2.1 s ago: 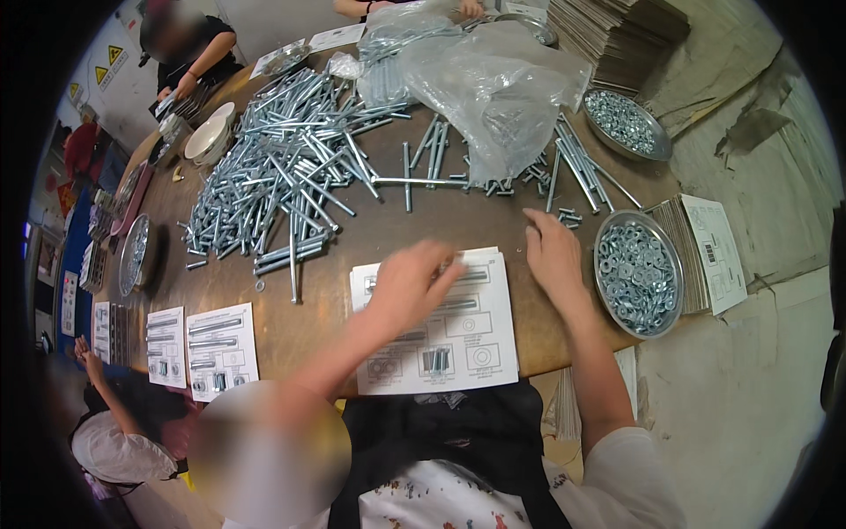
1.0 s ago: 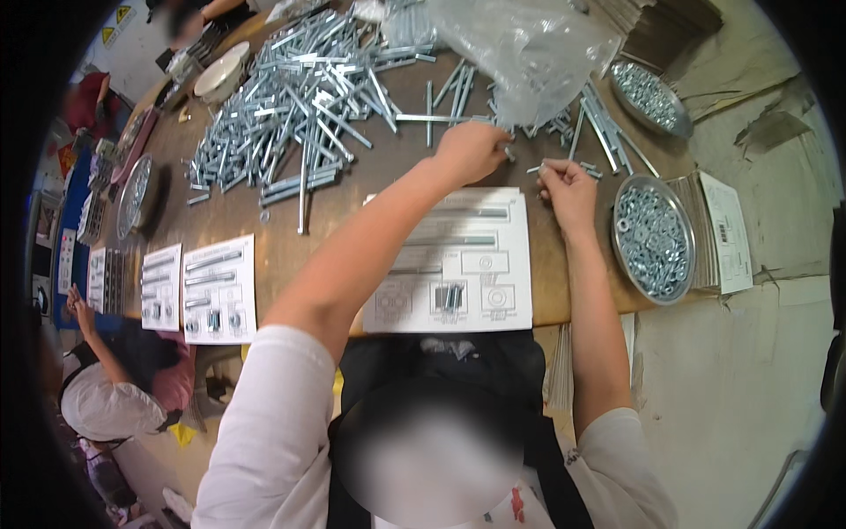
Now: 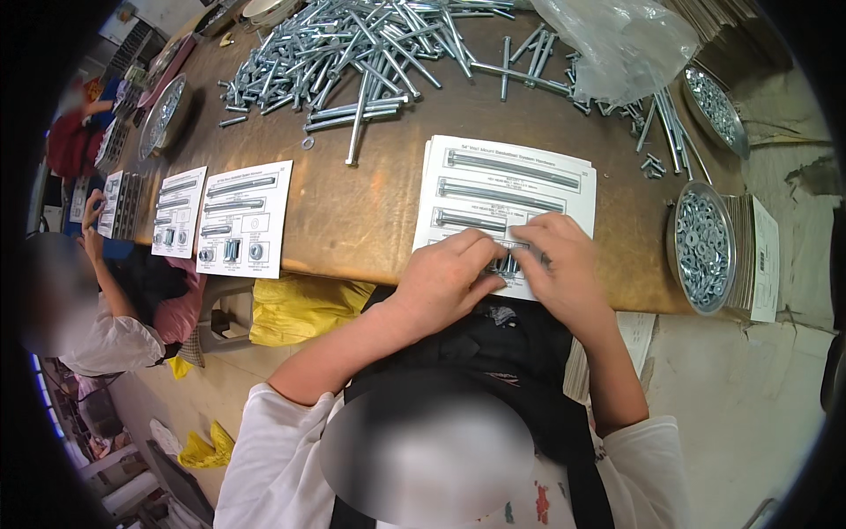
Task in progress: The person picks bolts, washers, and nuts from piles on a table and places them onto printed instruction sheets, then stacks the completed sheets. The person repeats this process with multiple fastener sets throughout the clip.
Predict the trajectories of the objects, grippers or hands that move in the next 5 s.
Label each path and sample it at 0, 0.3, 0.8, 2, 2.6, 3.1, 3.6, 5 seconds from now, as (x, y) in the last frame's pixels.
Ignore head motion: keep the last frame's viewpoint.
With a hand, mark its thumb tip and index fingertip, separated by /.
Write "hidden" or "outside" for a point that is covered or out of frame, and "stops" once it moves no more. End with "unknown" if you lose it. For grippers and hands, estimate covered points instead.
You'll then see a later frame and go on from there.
steel nut: hidden hidden hidden hidden (490, 194) (460, 259) (448, 260) (448, 260)
left hand: (493, 280)/(499, 256) (503, 279)/(513, 238) (500, 285)/(506, 237) (443, 61)/(436, 60) (439, 42)/(433, 35) (437, 266)/(442, 246) (410, 266)/(410, 229) (590, 244)/(608, 251)
right hand: (520, 251)/(518, 239) (528, 255)/(526, 245) (531, 245)/(531, 232) (481, 1)/(490, 4) (496, 206)/(499, 186) (463, 268)/(469, 257) (535, 248)/(544, 227) (602, 280)/(615, 251)

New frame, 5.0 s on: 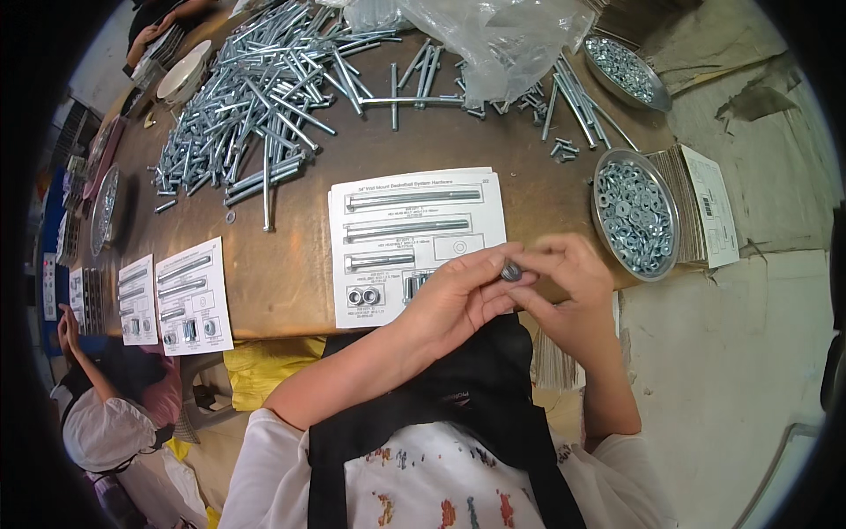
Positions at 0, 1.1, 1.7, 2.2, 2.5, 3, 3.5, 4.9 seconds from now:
printed instruction sheet: (416, 246) (416, 246) (416, 246) (416, 252) (419, 257) (313, 279) (285, 280) (215, 306)
stack of washers: (510, 271) (483, 283) (474, 286) (235, 322) stops
left hand: (497, 253)/(522, 253) (426, 333)/(427, 313) (402, 315)/(395, 292) (350, 323)/(349, 321) (353, 323)/(355, 313) (272, 342)/(275, 334) (255, 339)/(263, 336) (197, 344)/(204, 343)
right hand: (519, 284)/(522, 253) (474, 300)/(465, 270) (464, 276)/(470, 260) (508, 186)/(511, 179) (504, 195)/(506, 186) (392, 194)/(391, 189) (352, 192)/(351, 189) (269, 259)/(266, 241)

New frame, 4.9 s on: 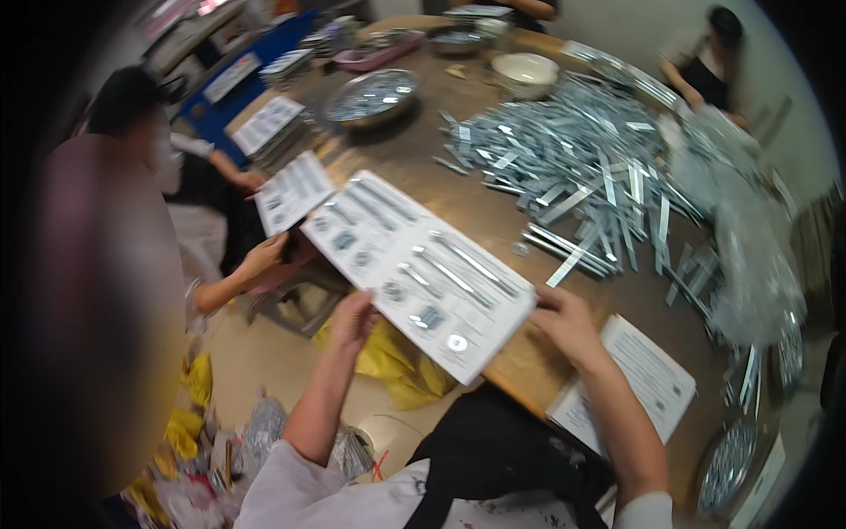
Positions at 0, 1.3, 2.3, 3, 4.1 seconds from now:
printed instruction sheet: (453, 304) (474, 293) stops
medium steel bolt: hidden (667, 351) (632, 382) stops
short steel bolt: hidden hidden (612, 389) (604, 380) (593, 389)
left hand: (369, 292)/(374, 295) (486, 196)/(487, 187) (600, 389)/(611, 379) (576, 386)/(583, 370) (585, 350)/(587, 343)
right hand: (526, 314)/(526, 293) (675, 366)/(677, 355) (618, 404)/(623, 393) (604, 402)/(616, 384) (740, 367)/(741, 367)

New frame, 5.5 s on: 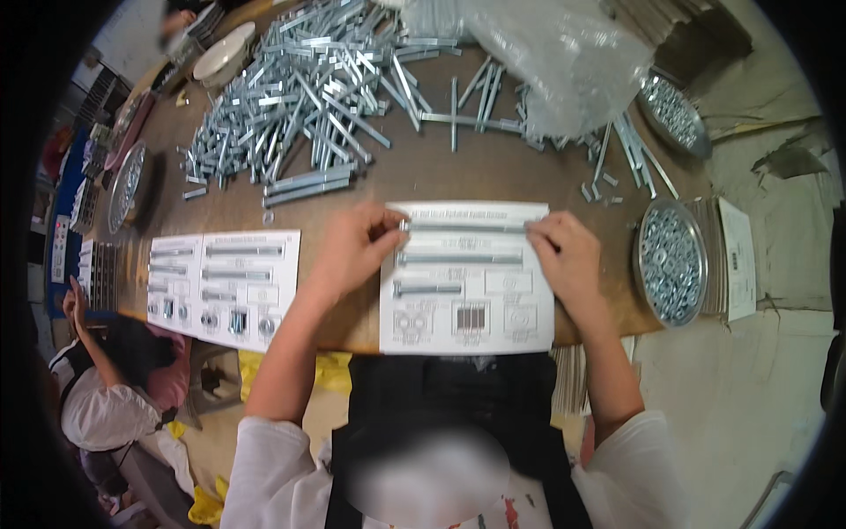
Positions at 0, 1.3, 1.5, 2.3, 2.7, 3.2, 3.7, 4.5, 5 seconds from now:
small screw: hidden hidden (615, 187) (527, 268) (490, 312) (481, 318) stops
stack of washers: hidden hidden hidden hidden hidden hidden hidden (658, 257) (557, 287)
left hand: (404, 237)/(401, 223) (495, 319)/(493, 304) (574, 223)/(582, 212) (474, 301)/(482, 290) (466, 334)/(470, 314) (473, 334)/(481, 289) (462, 342)/(471, 294) (582, 297)/(587, 287) (566, 271)/(585, 267)
right hand: (535, 235)/(534, 223) (528, 276)/(533, 260) (592, 223)/(613, 194) (539, 254)/(537, 247) (497, 298)/(498, 287) (492, 305)/(490, 298) (535, 300)/(533, 288) (666, 266)/(668, 265) (595, 295)/(609, 266)

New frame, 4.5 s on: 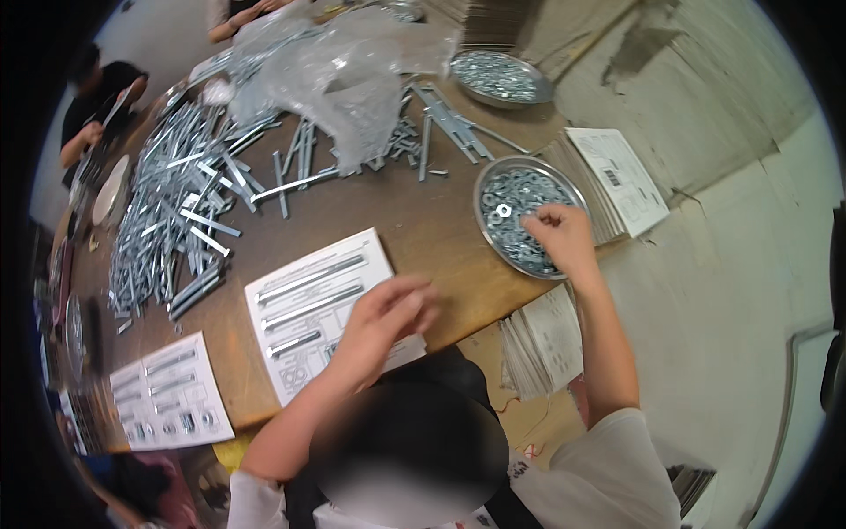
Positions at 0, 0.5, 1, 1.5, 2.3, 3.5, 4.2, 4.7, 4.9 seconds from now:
printed instruction sheet: (182, 391) (182, 391) (182, 391) (182, 391) (182, 391) (173, 393) (159, 399) (138, 412) (140, 399)
stack of washers: (527, 221) (414, 298) (413, 299) (419, 295) (421, 318) (224, 403) stops
left hand: (419, 298)/(432, 286) (406, 280)/(428, 268) (402, 279)/(423, 268) (412, 277)/(431, 266) (413, 292)/(443, 283) (232, 377)/(213, 356) (191, 381)/(180, 367) (165, 398)/(156, 386) (243, 389)/(246, 386)
right hand: (526, 226)/(531, 224) (439, 290)/(438, 258) (530, 223)/(533, 221) (550, 211)/(552, 211) (439, 322)/(440, 307) (397, 231)/(394, 226) (400, 232)/(394, 227) (388, 231)/(378, 229) (400, 231)/(395, 229)

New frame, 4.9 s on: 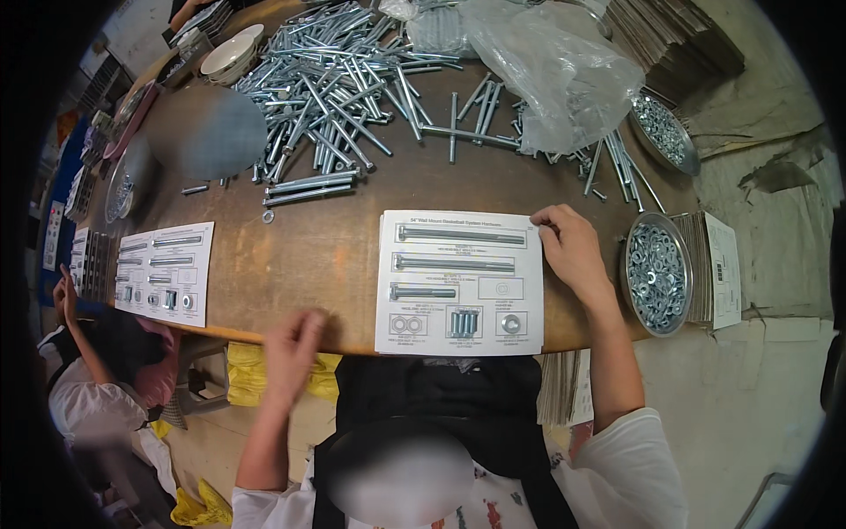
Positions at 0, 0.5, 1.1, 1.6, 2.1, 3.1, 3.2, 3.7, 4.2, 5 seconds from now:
printed instruction sheet: (460, 282) (433, 298) (277, 285) (266, 289) stops
printed instruction sheet: hidden (356, 323) (356, 323) (356, 323) (373, 312) (452, 283) stops
medium steel bolt: hidden hidden hidden hidden (294, 192) (312, 182) (312, 184) (446, 263) (435, 264) (435, 264)
left hand: (312, 315)/(313, 312) (346, 344)/(352, 343) (218, 338)/(228, 338) (209, 336)/(213, 332) (364, 373)/(385, 383) (277, 206)/(283, 199) (283, 215)/(290, 204) (408, 272)/(411, 245) (313, 212)/(309, 196) (315, 233)/(322, 235)
right hand: (547, 229)/(541, 224) (530, 254)/(526, 242) (345, 209)/(341, 204) (328, 216)/(324, 214) (466, 297)/(476, 249) (527, 288)/(535, 249) (532, 285)/(539, 249) (500, 273)/(498, 260) (508, 270)/(507, 248) (468, 272)/(460, 257)

